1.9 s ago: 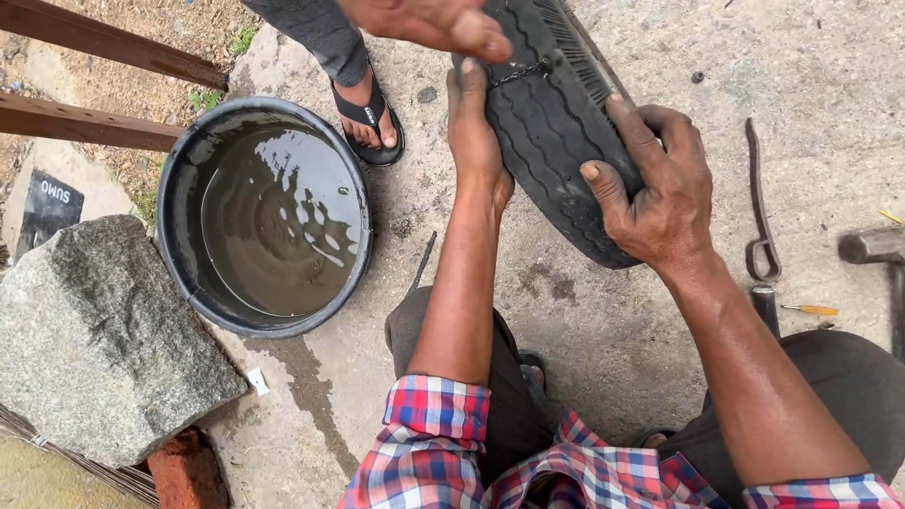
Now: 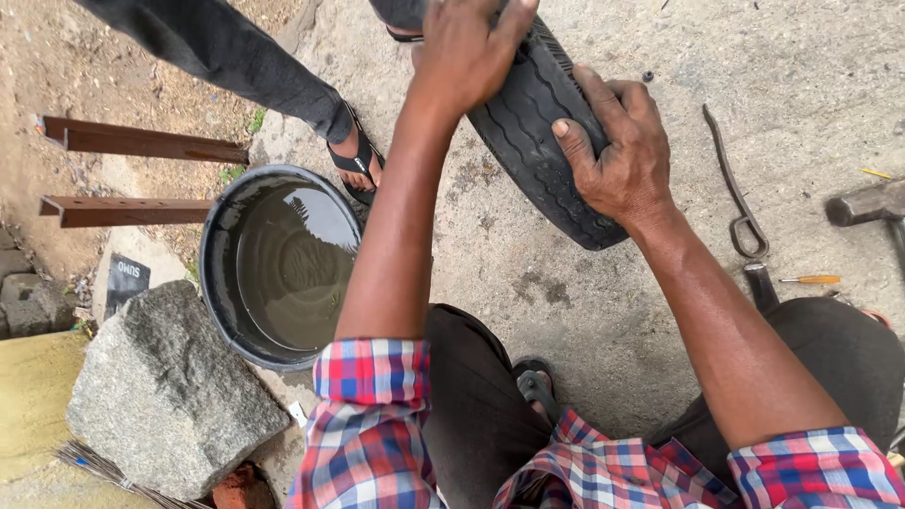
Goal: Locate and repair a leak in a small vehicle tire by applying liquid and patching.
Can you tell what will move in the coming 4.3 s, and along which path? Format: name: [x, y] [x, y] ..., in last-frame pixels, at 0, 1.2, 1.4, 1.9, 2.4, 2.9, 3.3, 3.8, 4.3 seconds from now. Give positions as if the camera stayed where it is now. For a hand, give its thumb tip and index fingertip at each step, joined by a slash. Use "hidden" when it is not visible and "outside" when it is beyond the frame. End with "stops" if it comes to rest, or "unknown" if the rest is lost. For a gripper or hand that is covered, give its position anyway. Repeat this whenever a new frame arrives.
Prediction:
small black tire: [544, 120] [542, 106] [542, 107] [543, 107] [540, 100] [535, 104] [538, 105] stops

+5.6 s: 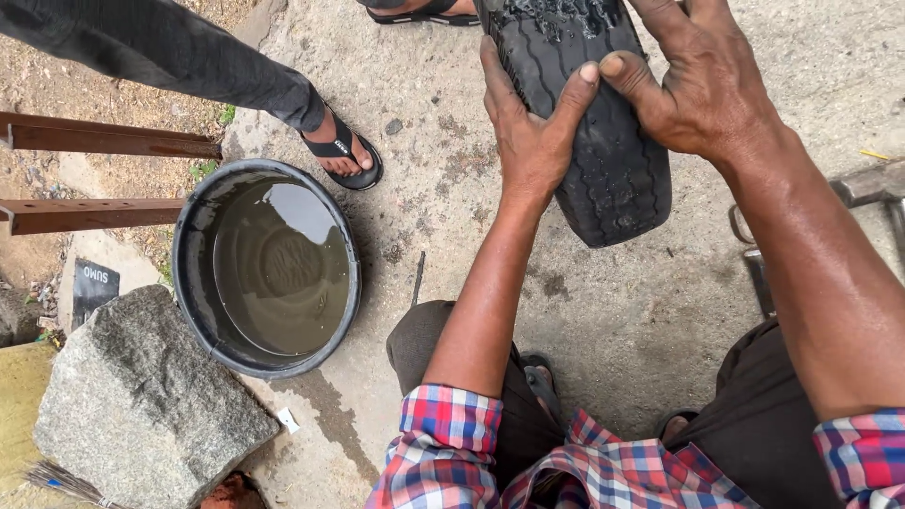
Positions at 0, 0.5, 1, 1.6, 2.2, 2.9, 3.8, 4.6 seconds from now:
small black tire: [583, 102] [578, 104] [577, 91] [568, 86] [573, 86] [562, 82] [554, 82] [549, 85]
left hand: [589, 82]/[481, 46] [582, 82]/[477, 44] [570, 73]/[470, 38] [562, 65]/[465, 42] [561, 66]/[464, 43] [558, 62]/[459, 35] [555, 62]/[451, 19] [541, 59]/[443, 25]
right hand: [612, 85]/outside [604, 84]/outside [666, 209]/[670, 194] [635, 242]/[652, 217] [742, 97]/[739, 121] [651, 166]/[669, 101] [758, 269]/[816, 313] [749, 292]/[794, 306]

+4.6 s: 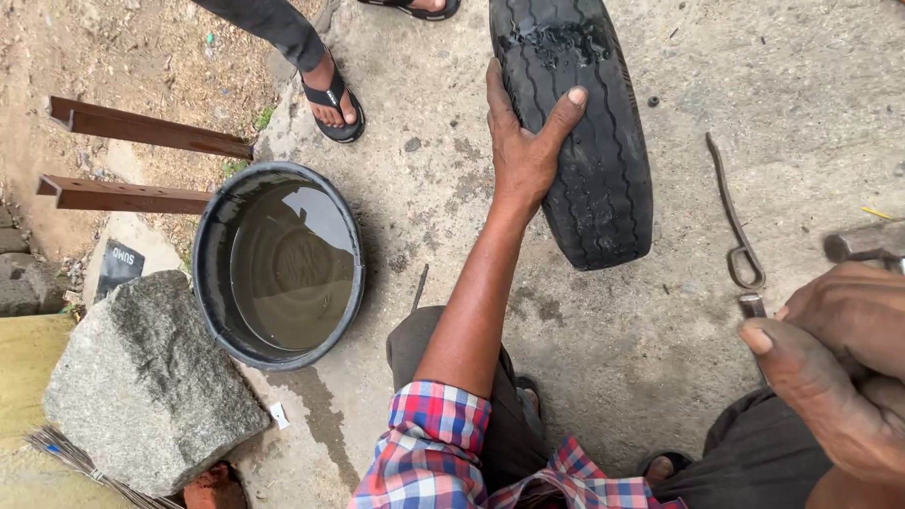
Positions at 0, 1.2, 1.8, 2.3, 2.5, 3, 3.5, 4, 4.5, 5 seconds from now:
left hand: [578, 99]/[493, 59] [584, 103]/[502, 68] [591, 107]/[504, 70] [601, 103]/[510, 67] [604, 107]/[515, 67] [604, 105]/[511, 70] [606, 115]/[513, 71] [614, 125]/[521, 70] [610, 115]/[518, 70] [605, 115]/[517, 72]
right hand: [742, 327]/[783, 346] [704, 296]/[745, 330] [732, 277]/[769, 305] [730, 260]/[715, 296] [741, 206]/[734, 213] [741, 225]/[706, 250] [621, 265]/[620, 226] [590, 258]/[599, 237] [613, 226]/[655, 168] [609, 231]/[650, 171]

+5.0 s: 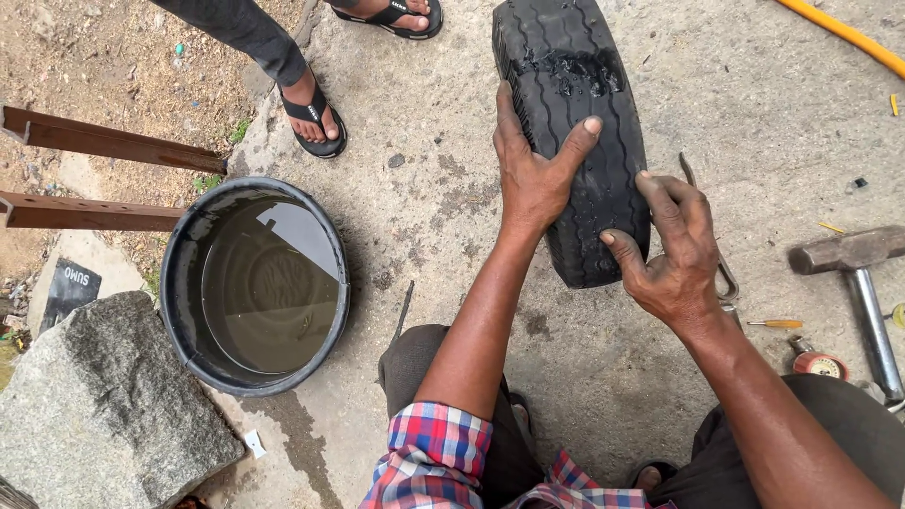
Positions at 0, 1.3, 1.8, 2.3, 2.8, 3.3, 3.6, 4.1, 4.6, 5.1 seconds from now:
small black tire: [580, 139] [571, 147] [592, 150] [621, 147] [592, 126] [598, 131] stops
left hand: [592, 127]/[501, 87] [581, 132]/[489, 89] [597, 135]/[504, 97] [626, 132]/[531, 89] [617, 118]/[518, 80] [618, 119]/[521, 84] [619, 118]/[522, 77] [612, 123]/[522, 81] stops
right hand: [602, 239]/[639, 180] [785, 199]/[829, 189] [776, 133]/[763, 135] [839, 146]/[790, 138] [738, 249]/[724, 218] [691, 203]/[816, 124] [629, 234]/[683, 172] [621, 240]/[670, 178] [685, 249]/[823, 174] [600, 238]/[651, 167]

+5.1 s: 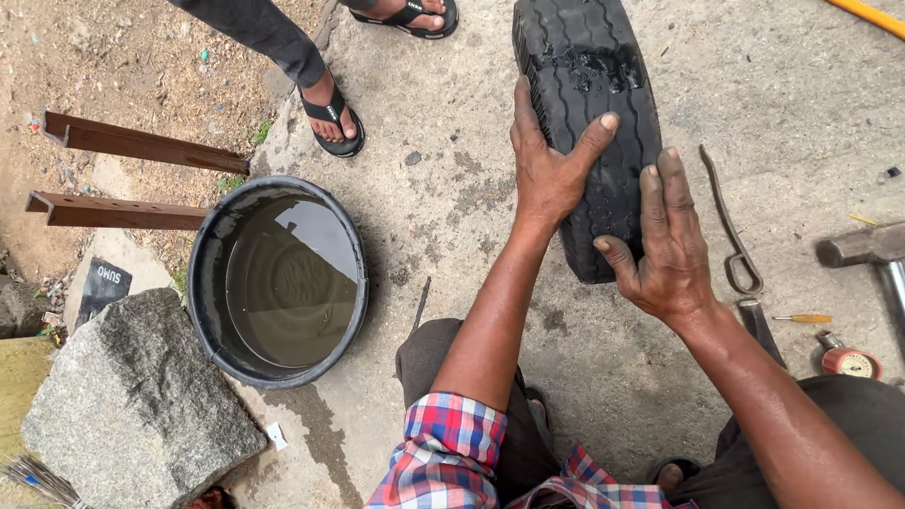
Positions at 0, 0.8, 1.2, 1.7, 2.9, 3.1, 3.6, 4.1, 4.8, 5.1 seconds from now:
small black tire: [594, 134] [602, 135] [617, 176] [601, 168] [585, 144] [587, 139] [580, 144] [599, 131] [597, 152] [597, 159]
left hand: [608, 125]/[519, 80] [616, 128]/[521, 82] [625, 151]/[535, 91] [623, 151]/[533, 89] [641, 149]/[547, 88] [644, 147]/[560, 87] [640, 156]/[578, 98] [605, 151]/[542, 94] [621, 147]/[529, 100] [618, 148]/[528, 102]
right hand: [595, 240]/[648, 169] [891, 228]/[830, 137] [714, 285]/[680, 233] [590, 277]/[622, 221] [500, 286]/[519, 279] [499, 281]/[517, 278] [515, 291]/[502, 235] [476, 310]/[473, 237] [822, 145]/[827, 147] [827, 192]/[824, 189]

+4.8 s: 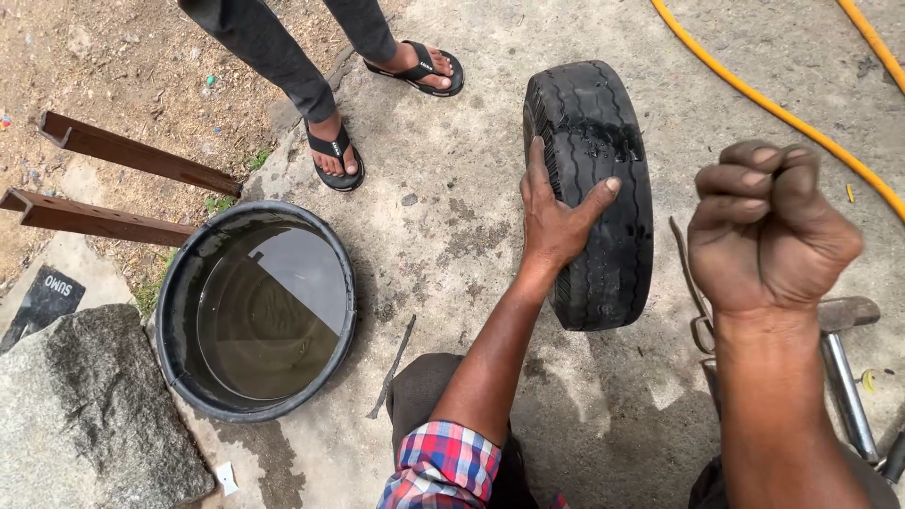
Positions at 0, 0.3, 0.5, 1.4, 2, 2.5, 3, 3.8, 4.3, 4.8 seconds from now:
left hand: [616, 186]/[535, 143] [613, 187]/[534, 145] [609, 178]/[532, 136] [597, 187]/[540, 129] stops
right hand: [787, 184]/[791, 186] [793, 221]/[790, 218] [848, 231]/[849, 228] [612, 296]/[627, 263] [700, 275]/[703, 250] [652, 280]/[652, 256] [616, 277]/[623, 243] [601, 287]/[613, 250] [598, 311]/[607, 263] [734, 244]/[801, 113]

